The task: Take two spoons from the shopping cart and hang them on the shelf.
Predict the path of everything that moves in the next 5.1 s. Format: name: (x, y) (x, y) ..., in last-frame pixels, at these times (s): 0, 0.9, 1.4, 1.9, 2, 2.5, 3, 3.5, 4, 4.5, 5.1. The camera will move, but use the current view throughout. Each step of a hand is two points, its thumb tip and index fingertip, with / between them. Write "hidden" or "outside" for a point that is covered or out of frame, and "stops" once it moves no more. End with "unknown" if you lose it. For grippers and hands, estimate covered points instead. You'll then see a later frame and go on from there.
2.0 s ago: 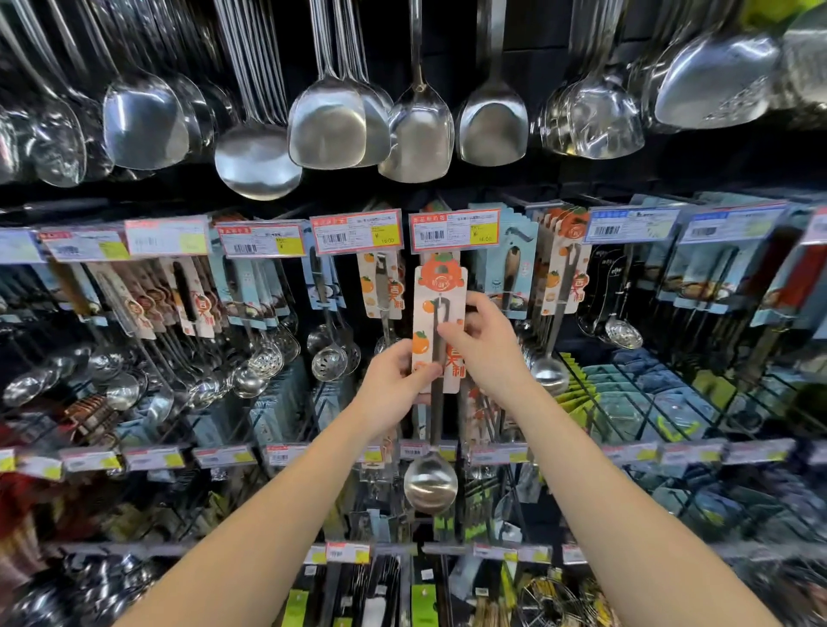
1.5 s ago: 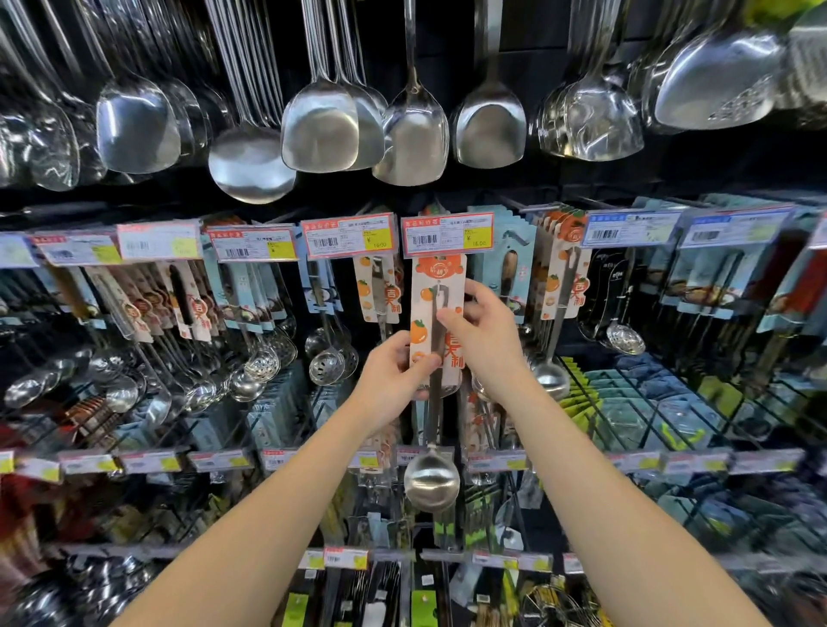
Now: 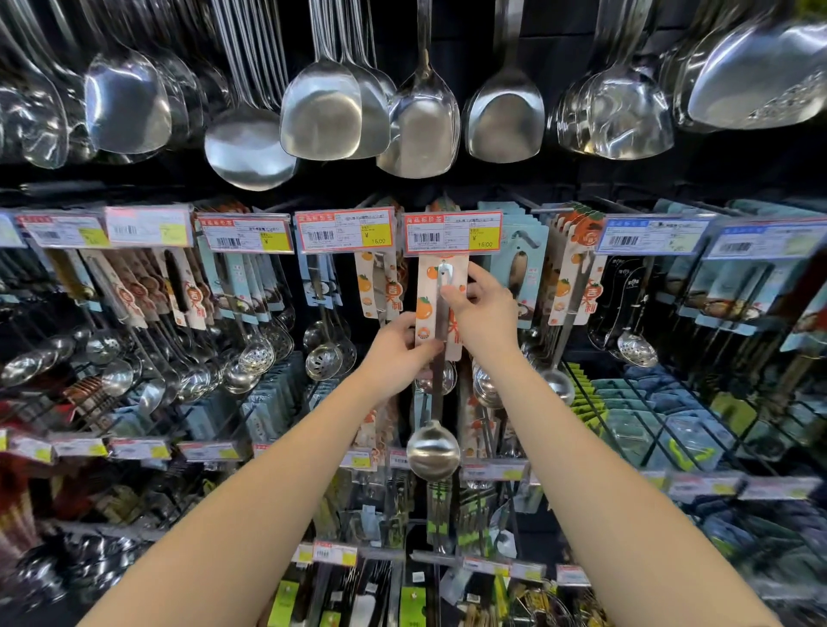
steel ladle with orange-print card: (438, 352) (439, 326) (439, 326) hidden hidden hidden hidden hidden hidden hidden hidden
left hand: (440, 342)/(437, 325) (473, 374)/(474, 347) outside outside outside outside outside outside outside outside outside
right hand: (450, 285)/(448, 261) (520, 373)/(526, 355) outside unknown

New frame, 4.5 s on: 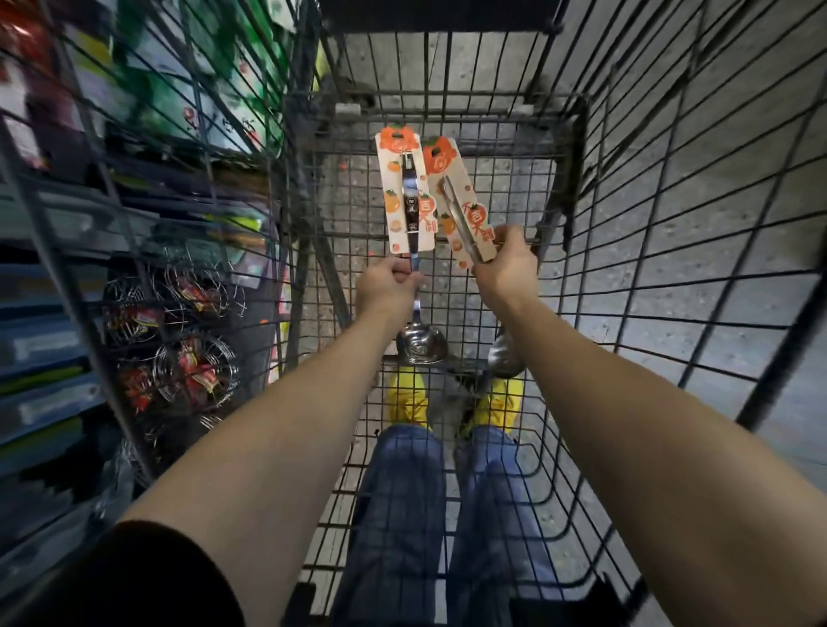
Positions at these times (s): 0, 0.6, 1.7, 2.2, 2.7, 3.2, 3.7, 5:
shiny steel ladle with orange-print card: (412, 246) (358, 217) hidden hidden hidden hidden hidden hidden
steel ladle with orange-print card: (473, 252) (477, 196) hidden hidden hidden hidden hidden hidden
left hand: (418, 275)/(414, 272) (388, 285)/(374, 276) unknown
right hand: (471, 258)/(486, 243) (469, 237)/(464, 225) unknown

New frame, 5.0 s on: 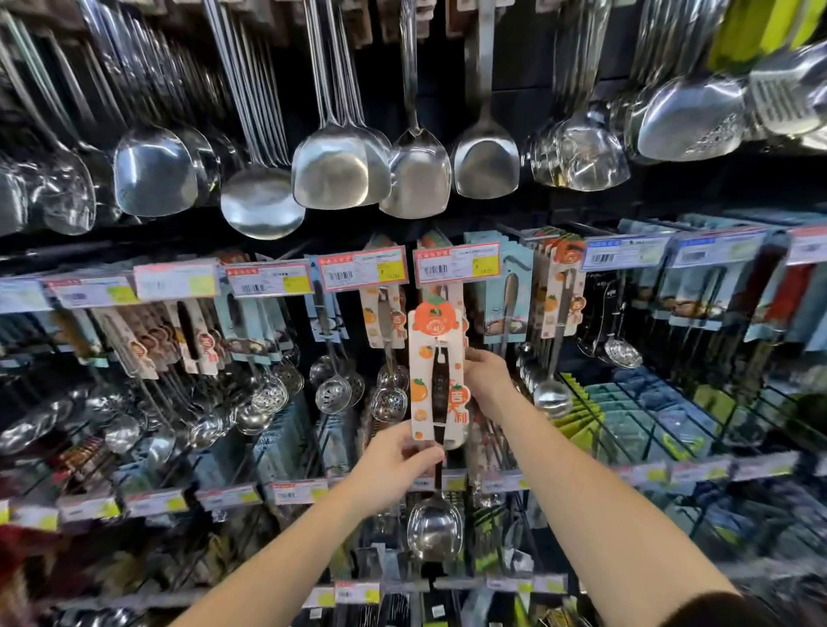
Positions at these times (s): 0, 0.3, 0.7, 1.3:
shiny steel ladle with orange-print card: (438, 424) (445, 414) (452, 390) (449, 365)
left hand: (440, 447)/(450, 436) (448, 431)/(458, 412) (454, 413)/(459, 407) (451, 389)/(447, 383)
right hand: (445, 364)/(452, 363) (471, 344)/(454, 343) (453, 353)/(460, 319) (446, 319)/(456, 294)

